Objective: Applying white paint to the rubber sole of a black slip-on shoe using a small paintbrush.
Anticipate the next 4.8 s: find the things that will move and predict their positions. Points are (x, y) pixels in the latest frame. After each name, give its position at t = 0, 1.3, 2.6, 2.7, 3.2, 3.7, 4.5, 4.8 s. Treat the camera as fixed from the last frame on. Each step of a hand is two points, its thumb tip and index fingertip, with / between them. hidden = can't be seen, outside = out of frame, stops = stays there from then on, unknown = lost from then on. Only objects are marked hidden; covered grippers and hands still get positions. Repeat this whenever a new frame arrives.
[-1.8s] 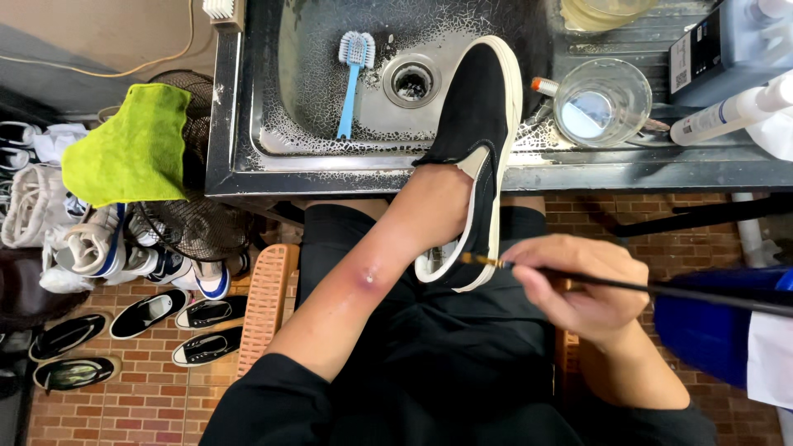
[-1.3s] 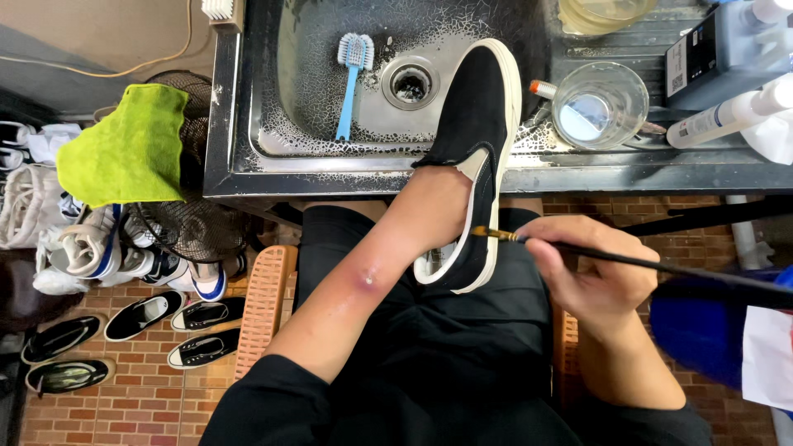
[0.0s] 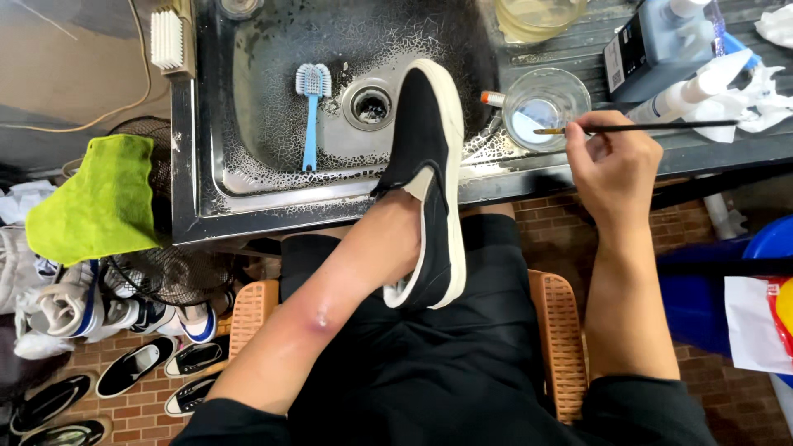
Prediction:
black slip-on shoe with white sole: (425, 177) (438, 175) stops
long black paintbrush: (636, 126) (596, 277) (589, 337) (599, 328) (596, 348) (579, 366) (592, 350) (592, 344)
left hand: (435, 230)/(434, 212) (431, 189)/(423, 206) (445, 184)/(433, 201) (448, 180)/(439, 196) (447, 181)/(439, 196) (444, 183)/(430, 200) (445, 180)/(437, 195) (445, 180)/(437, 195)
right hand: (574, 125)/(578, 128) (507, 248)/(515, 246) (487, 290)/(497, 281) (506, 281)/(518, 267) (497, 290)/(511, 276) (476, 315)/(487, 305) (493, 295)/(503, 286) (494, 294)/(508, 279)

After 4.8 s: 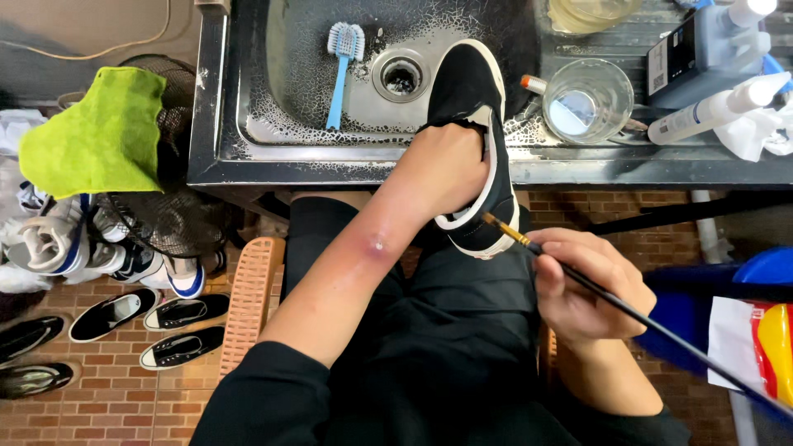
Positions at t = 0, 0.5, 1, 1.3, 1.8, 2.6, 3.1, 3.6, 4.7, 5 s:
long black paintbrush: (638, 315) (735, 135) (677, 122) (710, 167) (634, 317) (646, 280) (665, 210) (664, 164) (675, 240) (671, 242)
left hand: (485, 150)/(471, 166) (478, 154)/(470, 166) (484, 158)/(467, 169) (483, 151)/(471, 166) (485, 150)/(472, 166) (486, 152)/(472, 166) (489, 151)/(475, 167) (492, 155)/(469, 171) (469, 159)/(455, 172) (465, 165)/(454, 176)
right hand: (541, 258)/(553, 247) (671, 112)/(665, 120) (609, 120)/(616, 124) (671, 139)/(661, 146) (536, 273)/(541, 262) (553, 247)/(554, 240) (584, 194)/(563, 196) (585, 151)/(580, 158) (567, 200)/(568, 203) (562, 206)/(560, 211)

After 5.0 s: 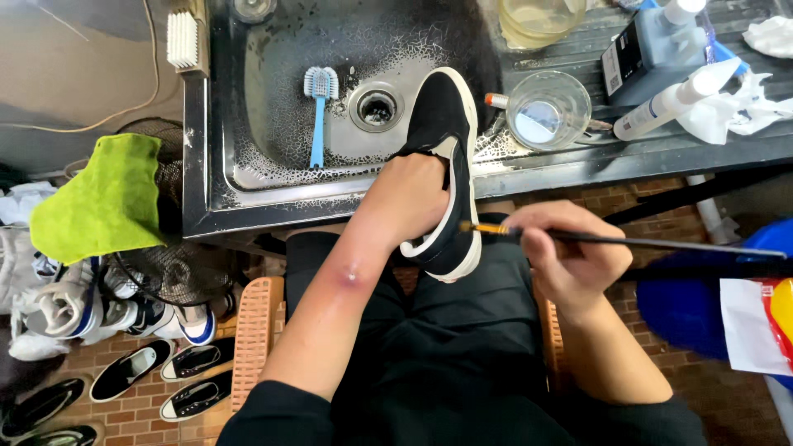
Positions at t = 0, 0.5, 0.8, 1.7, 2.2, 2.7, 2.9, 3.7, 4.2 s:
long black paintbrush: (623, 240) (605, 209) (586, 243) (644, 121) (605, 269) (561, 275) (567, 231) (583, 198) (583, 197)
left hand: (436, 188)/(428, 199) (445, 196)/(421, 208) (446, 181)/(409, 199) (430, 186)/(413, 203) (426, 179)/(412, 197) (433, 181)/(413, 198) stops
right hand: (519, 219)/(522, 222) (519, 190)/(522, 194) (484, 229)/(489, 227) (584, 116)/(586, 121) (500, 253)/(502, 248) (458, 244)/(465, 241) (469, 224)/(474, 225) (487, 204)/(491, 206) (484, 196)/(489, 195)

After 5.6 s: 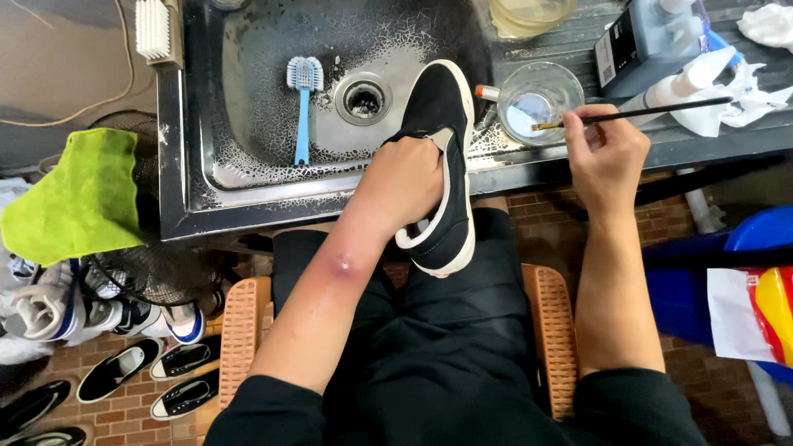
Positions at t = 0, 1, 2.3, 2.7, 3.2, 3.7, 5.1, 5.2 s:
long black paintbrush: (632, 113) (583, 321) (603, 283) (613, 270) (581, 338) (659, 116) (666, 132) (660, 149)
left hand: (429, 164)/(423, 182) (449, 147)/(425, 175) (447, 148)/(426, 177) (446, 148)/(425, 177) (445, 153)/(426, 178) (436, 163)/(427, 182) (423, 162)/(421, 174) (431, 156)/(425, 171)
right hand: (571, 114)/(572, 121) (488, 285)/(499, 278) (508, 249)/(512, 245) (511, 244)/(518, 244) (476, 295)/(482, 289) (588, 113)/(585, 118) (600, 116)/(595, 122) (606, 130)/(597, 142)

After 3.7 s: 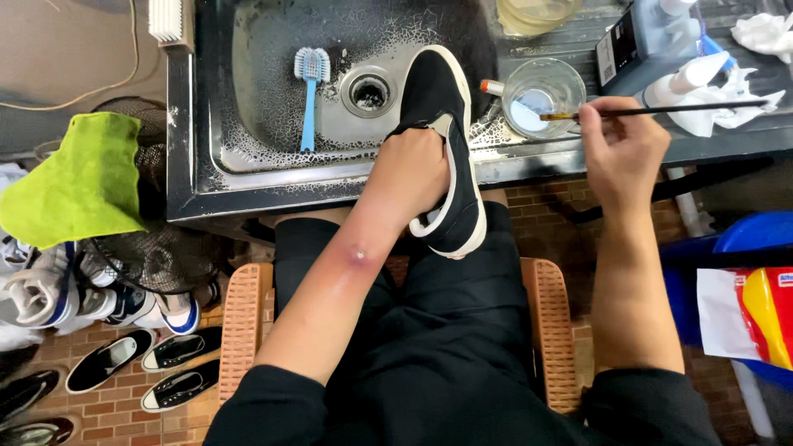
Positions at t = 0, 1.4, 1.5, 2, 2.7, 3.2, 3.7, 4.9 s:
long black paintbrush: (657, 110) (663, 125) (657, 140) (600, 255) (607, 273) (606, 265) (571, 318) (547, 329)
right hand: (589, 107)/(586, 112) (601, 109)/(596, 115) (606, 121)/(597, 132) (505, 245)/(504, 241) (504, 232)/(508, 227) (511, 227)/(513, 223) (480, 272)/(482, 261) (467, 288)/(470, 277)

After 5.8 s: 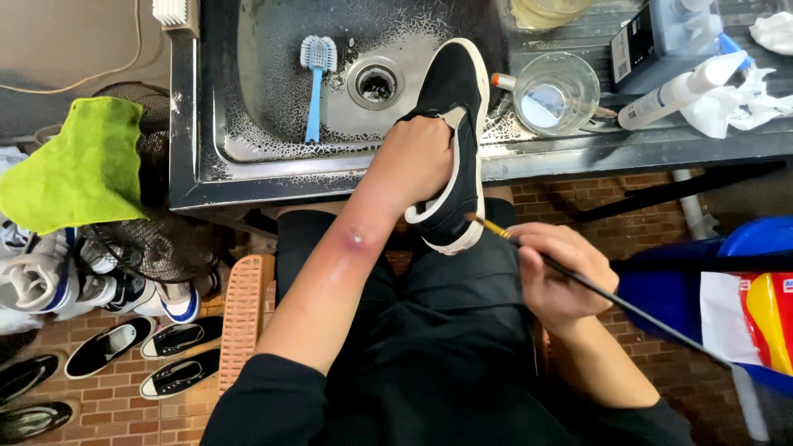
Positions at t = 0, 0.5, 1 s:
long black paintbrush: (601, 292) (584, 300) (586, 298)
right hand: (518, 250)/(516, 242) (502, 263)/(501, 252) (501, 258)/(499, 251)

